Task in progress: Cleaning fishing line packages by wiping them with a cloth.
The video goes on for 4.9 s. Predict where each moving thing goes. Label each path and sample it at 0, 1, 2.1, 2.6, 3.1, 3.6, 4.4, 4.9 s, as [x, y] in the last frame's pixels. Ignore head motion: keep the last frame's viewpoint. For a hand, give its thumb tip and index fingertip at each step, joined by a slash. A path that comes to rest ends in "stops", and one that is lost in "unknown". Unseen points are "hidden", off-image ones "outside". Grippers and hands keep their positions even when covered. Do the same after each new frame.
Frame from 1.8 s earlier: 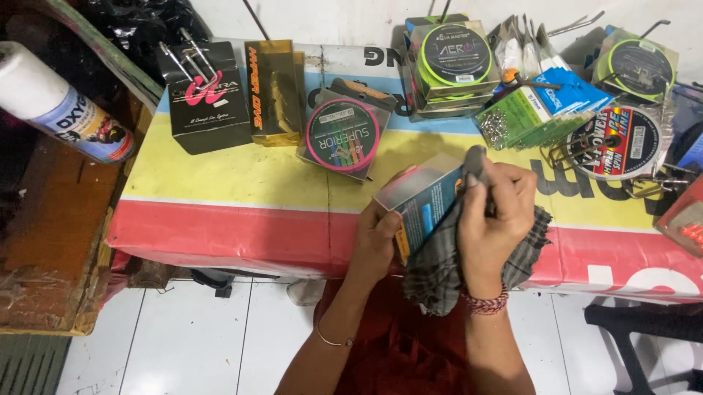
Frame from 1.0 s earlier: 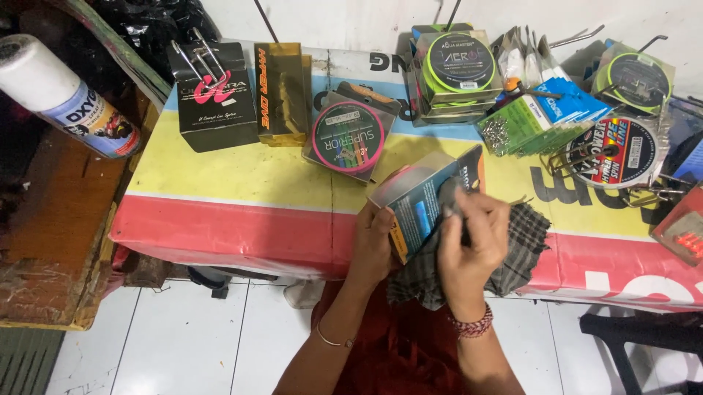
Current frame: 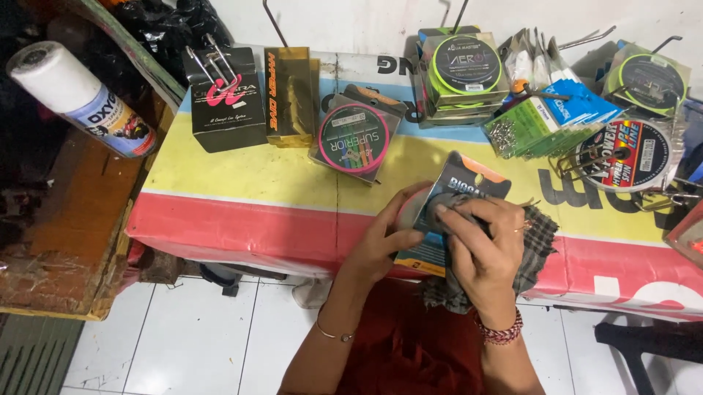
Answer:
gray plaid cloth: [489, 250] [479, 253] [465, 247] [466, 248] [467, 253] [479, 251] [468, 253] [475, 253]
left hand: [425, 241]/[430, 183] [440, 237]/[419, 179] [436, 238]/[419, 182] [436, 236]/[420, 181] [434, 235]/[418, 181] [431, 226]/[409, 173] [426, 220]/[412, 173] [410, 208]/[418, 182]
right hand: [457, 220]/[441, 210] [470, 212]/[470, 200] [490, 180]/[489, 173] [489, 179]/[491, 173] [487, 185]/[491, 186] [467, 208]/[469, 208] [474, 193]/[478, 194] [447, 210]/[447, 207]

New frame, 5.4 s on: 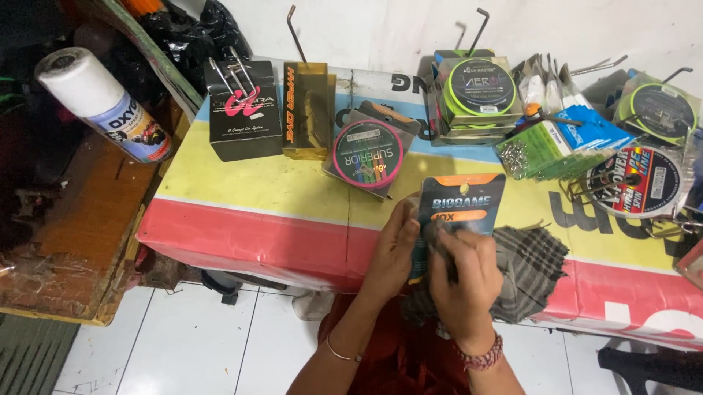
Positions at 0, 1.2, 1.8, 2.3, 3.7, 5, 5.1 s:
gray plaid cloth: [492, 272] [492, 272] [485, 269] [485, 268] [485, 272] [475, 275] [481, 274]
left hand: [414, 220]/[429, 214] [411, 216]/[431, 219] [409, 214]/[428, 197] [407, 211]/[428, 191] [424, 217]/[416, 192] [417, 228]/[419, 205] [415, 227]/[420, 211]
right hand: [441, 238]/[445, 236] [440, 234]/[441, 226] [443, 221]/[445, 215] [425, 235]/[425, 228] [460, 231]/[458, 225] [480, 228]/[483, 224] [476, 242]/[478, 237]

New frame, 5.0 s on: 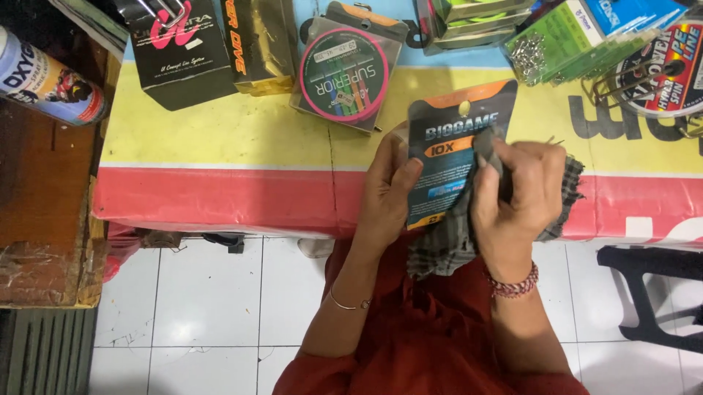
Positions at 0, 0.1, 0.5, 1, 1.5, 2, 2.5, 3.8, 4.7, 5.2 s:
gray plaid cloth: [483, 211] [490, 209] [478, 212] [501, 211] [507, 208] [486, 215] [484, 205] [481, 202] [487, 194] [498, 208]
left hand: [413, 161]/[413, 133] [410, 161]/[414, 140] [419, 162]/[426, 140] [411, 153]/[420, 136] [408, 151]/[419, 138] [413, 153]/[422, 137] [416, 162]/[424, 133] [427, 173]/[428, 131] [429, 177]/[424, 130] [421, 166]/[415, 116]
right hand: [489, 154]/[492, 148] [484, 172]/[486, 165] [491, 148]/[497, 145] [475, 181]/[478, 174] [483, 182]/[486, 179] [505, 153]/[509, 154] [509, 123]/[513, 125] [508, 121]/[513, 129] [527, 104]/[535, 112] [450, 175]/[452, 175]

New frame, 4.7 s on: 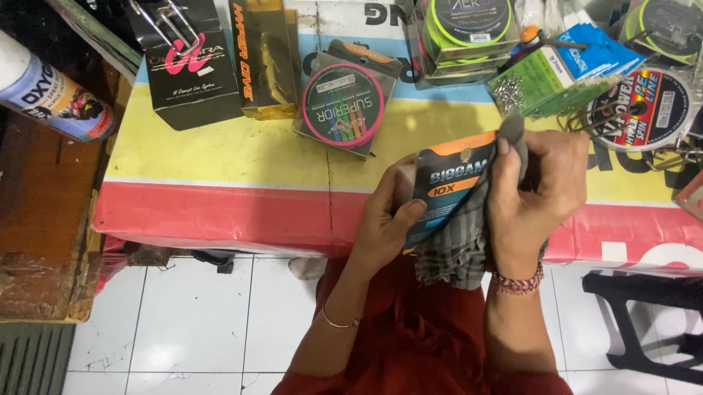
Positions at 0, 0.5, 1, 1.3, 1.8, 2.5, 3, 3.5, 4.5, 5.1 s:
blue and orange BIGGAME fishing line package: [446, 190] [448, 183] [450, 186] [452, 189] [452, 195] [445, 183] [445, 176] stops
gray plaid cloth: [475, 217] [485, 230] [474, 231] [457, 222] [459, 227] [474, 233] [482, 234] [481, 235] [486, 234] [487, 234]
left hand: [421, 200]/[417, 157] [414, 189]/[409, 144] [409, 191]/[415, 145] [407, 189]/[418, 149] [398, 184]/[418, 153] [397, 176]/[407, 143] [397, 171]/[402, 145] [399, 168]/[405, 143] [398, 169]/[408, 159] [399, 170]/[409, 155]
right hand: [508, 138]/[515, 145] [441, 199]/[443, 199] [437, 195]/[440, 196] [433, 157]/[435, 158] [436, 160]/[435, 161] [431, 201]/[432, 196] [422, 210]/[418, 202] [433, 242]/[434, 231] [424, 244]/[427, 238] [434, 231]/[436, 231]

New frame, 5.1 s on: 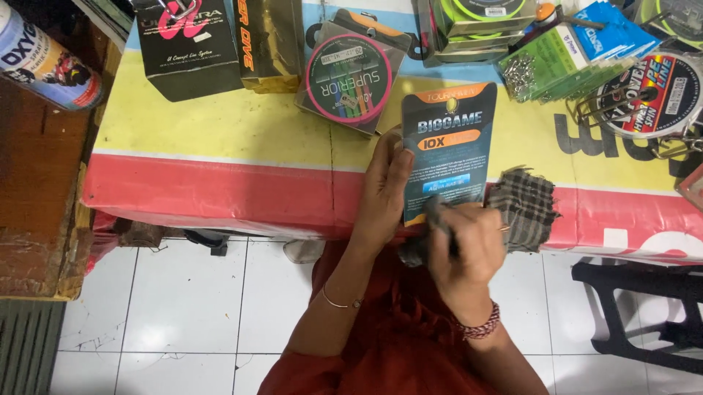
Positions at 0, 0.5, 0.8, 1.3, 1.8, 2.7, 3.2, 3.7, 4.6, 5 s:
gray plaid cloth: [492, 217] [484, 219] [466, 228] [461, 226] [466, 223] [477, 219] [461, 215] [461, 210] [485, 220] [464, 222]
left hand: [404, 149]/[414, 134] [407, 156]/[415, 142] [411, 156]/[420, 135] [410, 162]/[415, 132] [411, 162]/[417, 133] [415, 158]/[416, 167] [409, 160]/[416, 133] [411, 165]/[422, 136] [392, 156]/[412, 131] [394, 148]/[408, 120]
right hand: [437, 213]/[440, 213] [444, 205]/[446, 206] [481, 186]/[484, 189] [473, 182]/[474, 182] [472, 176]/[473, 173] [461, 172]/[461, 172] [489, 140]/[490, 141] [502, 129]/[501, 135] [423, 201]/[416, 197] [449, 175]/[443, 164]

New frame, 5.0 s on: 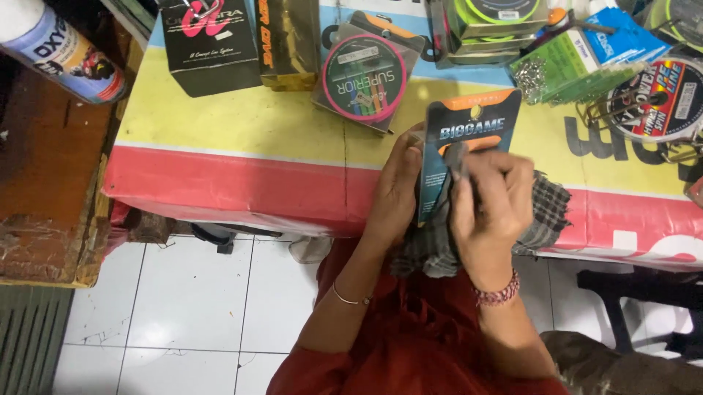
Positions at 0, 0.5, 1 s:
gray plaid cloth: [479, 217] [474, 218] [494, 223]
right hand: [465, 170]/[460, 160] [453, 149]/[447, 140] [438, 208]/[431, 206]

